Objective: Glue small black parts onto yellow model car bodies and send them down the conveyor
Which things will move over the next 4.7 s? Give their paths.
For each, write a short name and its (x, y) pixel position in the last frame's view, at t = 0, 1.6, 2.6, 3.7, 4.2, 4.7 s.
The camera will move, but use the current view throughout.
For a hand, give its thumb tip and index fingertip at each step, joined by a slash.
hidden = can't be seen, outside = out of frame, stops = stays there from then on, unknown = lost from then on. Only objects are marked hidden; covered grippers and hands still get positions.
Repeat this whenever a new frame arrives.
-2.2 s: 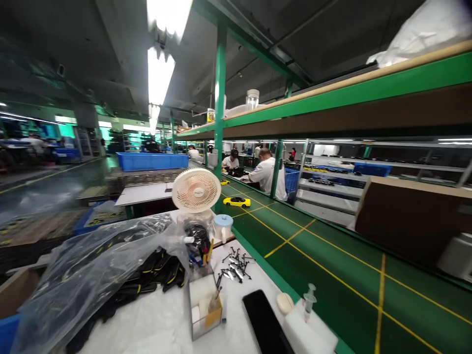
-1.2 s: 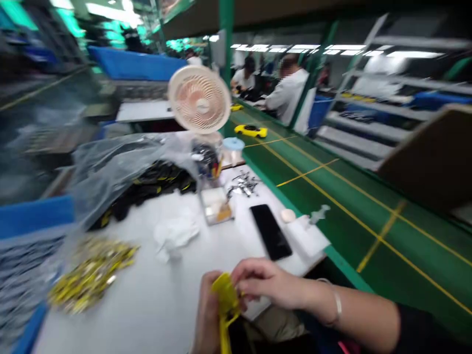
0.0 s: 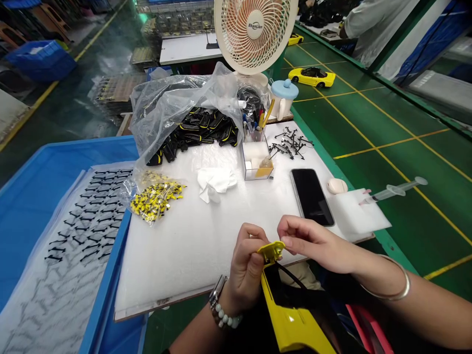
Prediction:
yellow model car body: (294, 313) (278, 309) (271, 313) hidden (274, 299) (273, 302)
translucent glue bottle: (212, 195) (212, 195) (212, 195) (220, 194) (354, 266) (322, 293)
right hand: (278, 243)/(286, 248) (271, 248)/(281, 261) (265, 259)/(260, 270) (213, 195)/(221, 192) (379, 249)/(344, 234) (315, 302)/(310, 275)

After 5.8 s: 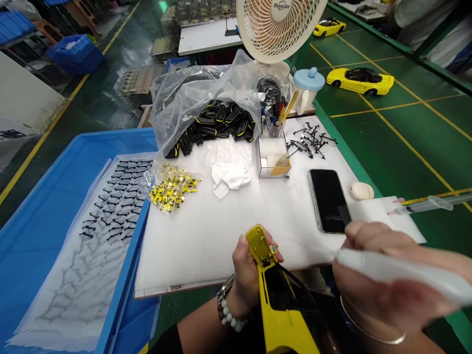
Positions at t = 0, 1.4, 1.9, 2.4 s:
yellow model car body: (289, 310) (296, 295) (295, 300) (300, 297)
left hand: (243, 233)/(274, 249) (244, 211)/(269, 231) (244, 212)/(270, 233) (245, 219)/(273, 236)

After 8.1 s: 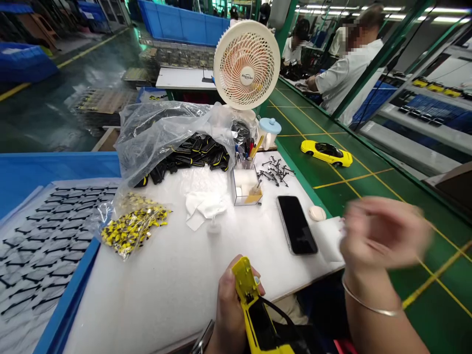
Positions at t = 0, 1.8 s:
right hand: (316, 196)/(320, 190) (261, 279)/(265, 291)

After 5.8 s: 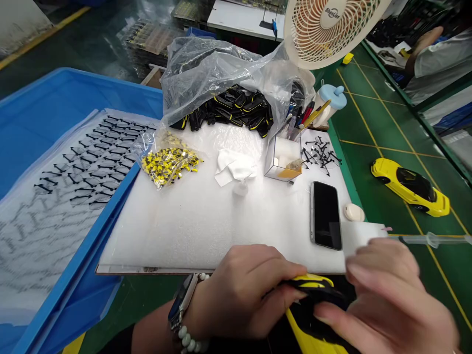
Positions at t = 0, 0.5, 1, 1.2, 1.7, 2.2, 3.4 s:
yellow model car body: (313, 325) (312, 330) (313, 339) (312, 345) outside outside (304, 338)
black and yellow door panel: (313, 287) (299, 273) (294, 266) (292, 267) (291, 270) (286, 271) hidden
left hand: (300, 292)/(311, 278) (292, 284)/(300, 279) (288, 281)/(290, 277) (286, 280)/(287, 277) (287, 286)/(298, 277) (278, 283)/(294, 275) outside

